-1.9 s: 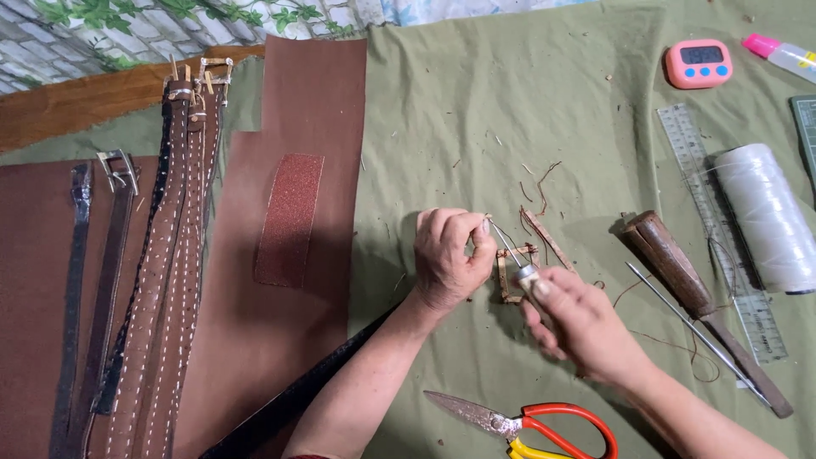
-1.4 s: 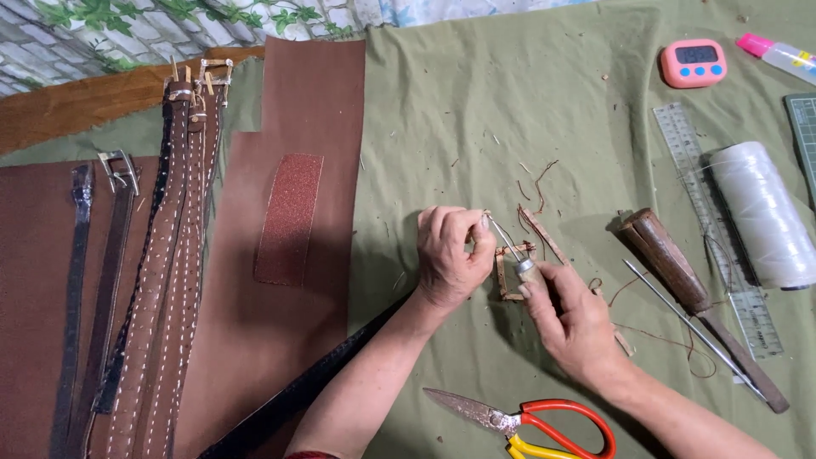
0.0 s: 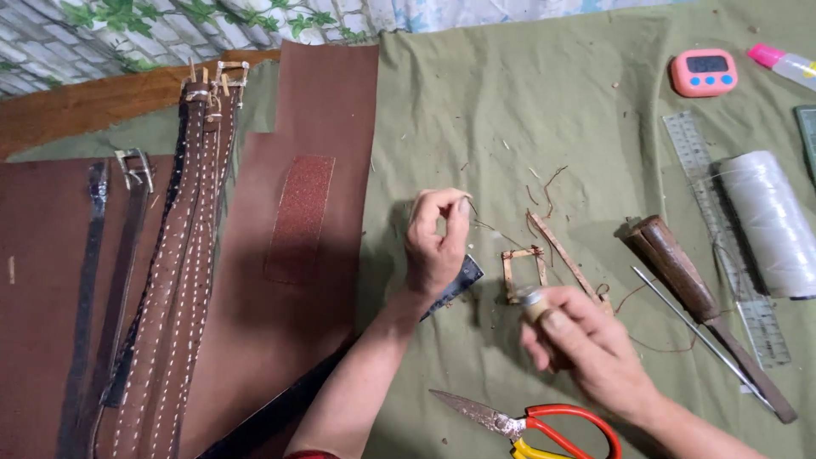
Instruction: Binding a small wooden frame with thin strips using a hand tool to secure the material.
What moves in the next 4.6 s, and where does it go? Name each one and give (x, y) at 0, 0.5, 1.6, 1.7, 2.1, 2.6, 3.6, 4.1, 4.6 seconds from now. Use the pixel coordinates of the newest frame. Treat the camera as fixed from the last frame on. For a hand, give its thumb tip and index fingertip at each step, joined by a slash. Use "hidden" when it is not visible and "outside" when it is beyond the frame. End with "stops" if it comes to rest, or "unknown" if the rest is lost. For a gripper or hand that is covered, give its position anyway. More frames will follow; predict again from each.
awl with light wooden handle: (534, 305) (660, 290) (649, 306) (647, 305) (672, 331) (675, 317) (732, 296) (651, 251) (618, 275)
short flat wooden stick: (462, 203) (540, 303) (570, 318) (568, 317) (574, 318) (566, 314) (559, 324) (546, 294) (561, 287)
left hand: (457, 203)/(464, 201) (546, 304)/(546, 316) (561, 323)/(570, 327) (558, 321)/(571, 324) (562, 317)/(573, 322) (555, 315)/(570, 312) (562, 312)/(566, 321) (553, 278)/(554, 273) (554, 292)/(556, 279)
right hand: (549, 319)/(526, 313) (596, 315)/(621, 297) (590, 322)/(621, 312) (587, 320)/(620, 310) (573, 325)/(610, 347) (584, 327)/(619, 324) (653, 276)/(711, 327) (615, 260)/(618, 239) (560, 285)/(569, 277)

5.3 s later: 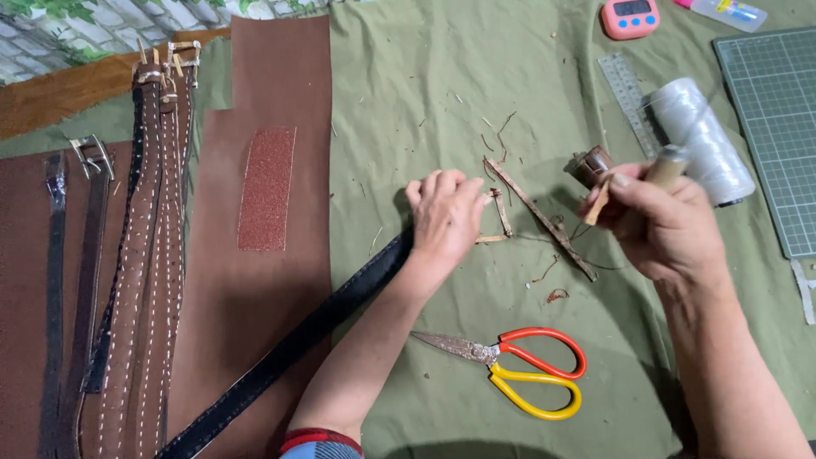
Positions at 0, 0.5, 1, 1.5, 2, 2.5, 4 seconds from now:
awl with light wooden handle: (669, 162) (603, 183) (568, 197) (577, 197) (539, 223) (525, 237) (549, 206)
small wire-bound wooden frame: (495, 218) (494, 220) (496, 233) (499, 234) (488, 229) (484, 226) (506, 245)
short flat wooden stick: (598, 204) (549, 221) (520, 241) (525, 237) (500, 263) hidden hidden
left hand: (485, 197)/(481, 190) (487, 209)/(483, 212) (483, 215)/(478, 215) (485, 224)/(490, 220) (488, 219)/(495, 219) (487, 222)/(492, 225) (502, 236)/(508, 233)
right hand: (612, 186)/(610, 183) (559, 203)/(556, 206) (525, 219)/(528, 217) (537, 214)/(541, 211) (509, 250)/(514, 248) (500, 253)/(504, 249) (513, 226)/(520, 209)

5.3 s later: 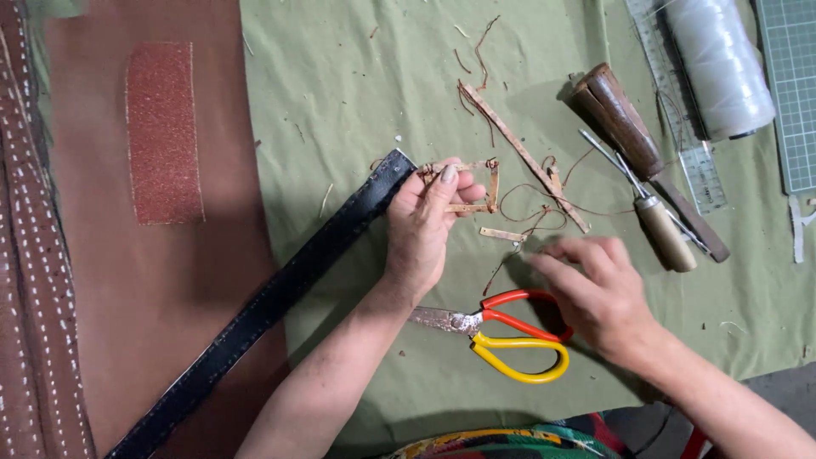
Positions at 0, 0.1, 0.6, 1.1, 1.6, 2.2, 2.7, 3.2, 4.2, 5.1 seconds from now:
awl with light wooden handle: (655, 219) (655, 219) (655, 219) (655, 219) (655, 219) (655, 219) (655, 219) (653, 209) (524, 219) (521, 216)
small wire-bound wooden frame: (467, 186) (466, 186) (472, 190) (471, 193) (478, 192) (479, 193) (480, 198) (481, 207) stops
short flat wooden stick: (502, 235) (502, 233) (502, 226) (476, 202) (481, 185) hidden hidden hidden hidden hidden
left hand: (450, 171)/(457, 161) (453, 170)/(460, 160) (457, 173)/(462, 161) (456, 177)/(464, 167) (464, 182)/(472, 173) (475, 188)/(474, 181) (469, 181)/(477, 185) (468, 192)/(473, 193) (473, 195)/(481, 195) (473, 196)/(481, 192)
right hand: (557, 268)/(536, 265) (533, 258)/(517, 250) (525, 218)/(519, 216) (495, 201)/(490, 200) (503, 195)/(495, 184) (489, 203)/(484, 188) (488, 225)/(484, 193) (627, 217)/(656, 203) (535, 245)/(521, 205) (529, 241)/(514, 203)

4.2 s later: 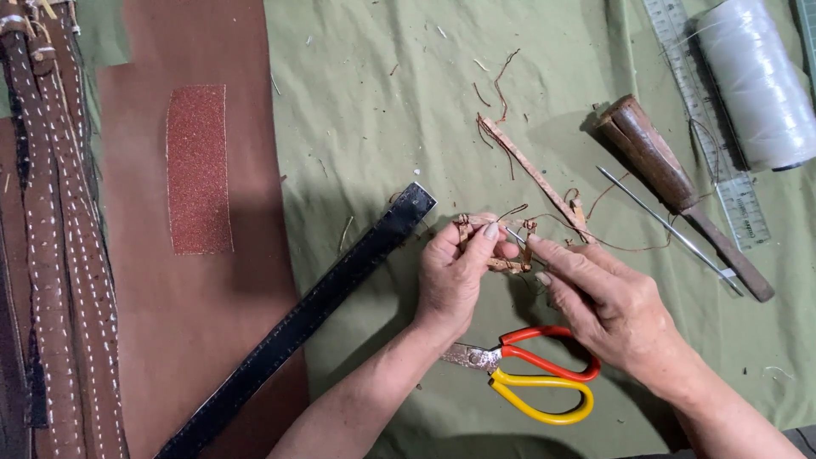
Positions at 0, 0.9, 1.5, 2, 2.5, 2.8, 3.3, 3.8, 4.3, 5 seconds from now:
awl with light wooden handle: (541, 258) (537, 255) (535, 251) (538, 252) (540, 252) (542, 257) (535, 261) (551, 271) stops
small wire-bound wooden frame: (498, 245) (500, 242) (500, 241) (509, 237) (512, 253) (515, 256) (511, 255) (507, 253) (482, 256) (503, 231)
left hand: (490, 229)/(497, 228) (489, 230)/(498, 225) (486, 230)/(494, 224) (491, 235)/(500, 221) (497, 235)/(510, 232) (501, 243)/(503, 242) (498, 241)/(502, 247) (490, 233)/(501, 236) (495, 245)/(505, 241) (503, 260)/(504, 242)
right hand: (553, 283)/(538, 242) (547, 279)/(530, 240) (544, 279)/(529, 236) (552, 278)/(534, 234) (562, 291)/(539, 246) (564, 297)/(537, 252) (557, 290)/(533, 253) (554, 278)/(526, 250) (558, 299)/(535, 262) (550, 294)/(532, 258)

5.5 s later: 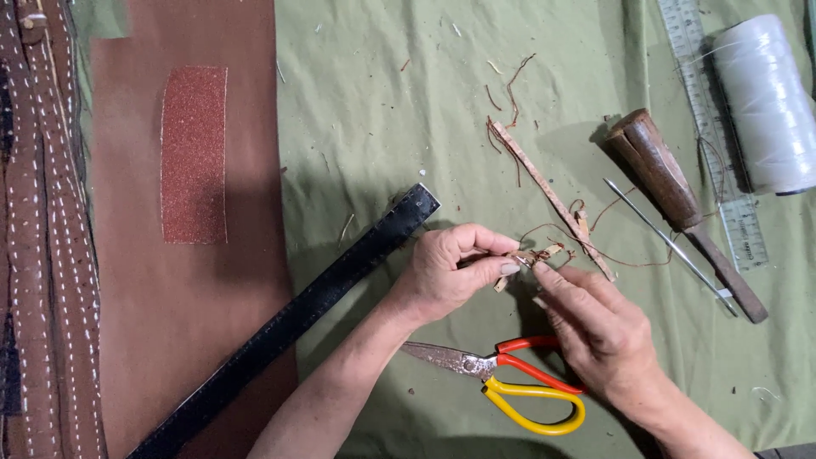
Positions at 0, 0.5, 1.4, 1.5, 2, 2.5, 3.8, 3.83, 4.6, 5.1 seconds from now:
small wire-bound wooden frame: (528, 261) (513, 235) stops
left hand: (514, 265)/(517, 251) (487, 227)/(489, 217) (485, 227)/(495, 218) (484, 228)/(495, 219) (479, 222)/(482, 215) (483, 221)/(489, 212) (468, 220)/(471, 219) (469, 221)/(472, 219) (475, 225)/(475, 221) (478, 227)/(480, 223)
right hand: (552, 302)/(540, 272) (568, 291)/(528, 264) (559, 287)/(546, 267) (543, 300)/(551, 261) (569, 266)/(554, 292) (550, 286)/(545, 265) (545, 305)/(564, 270) (544, 305)/(564, 269) (540, 301)/(559, 267) (541, 299)/(559, 264)

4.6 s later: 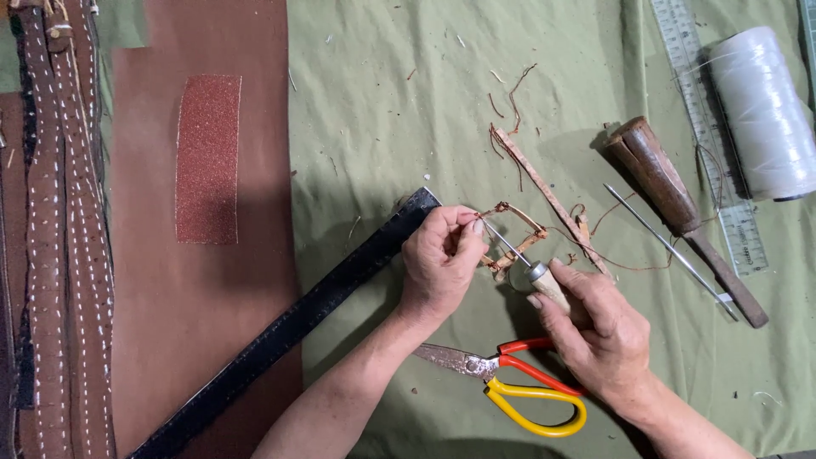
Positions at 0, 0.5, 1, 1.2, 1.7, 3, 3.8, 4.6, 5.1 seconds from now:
awl with light wooden handle: (544, 280) (544, 277) (545, 276) (550, 276) (549, 269) (563, 262) (561, 274) (548, 284) (547, 283)
left hand: (476, 227)/(476, 223) (478, 229)/(481, 225) (480, 227)/(489, 214) (479, 228)/(492, 216) (480, 227)/(493, 216) (494, 231)/(483, 231) (484, 232)/(480, 227) (472, 228)/(483, 217) (479, 230)/(490, 222)
right hand: (540, 302)/(558, 269) (541, 300)/(558, 266) (547, 299)/(562, 269) (551, 300)/(549, 272) (556, 284)/(545, 269) (557, 285)/(571, 247) (554, 294)/(570, 256) (561, 282)/(537, 292) (560, 288)/(543, 292)

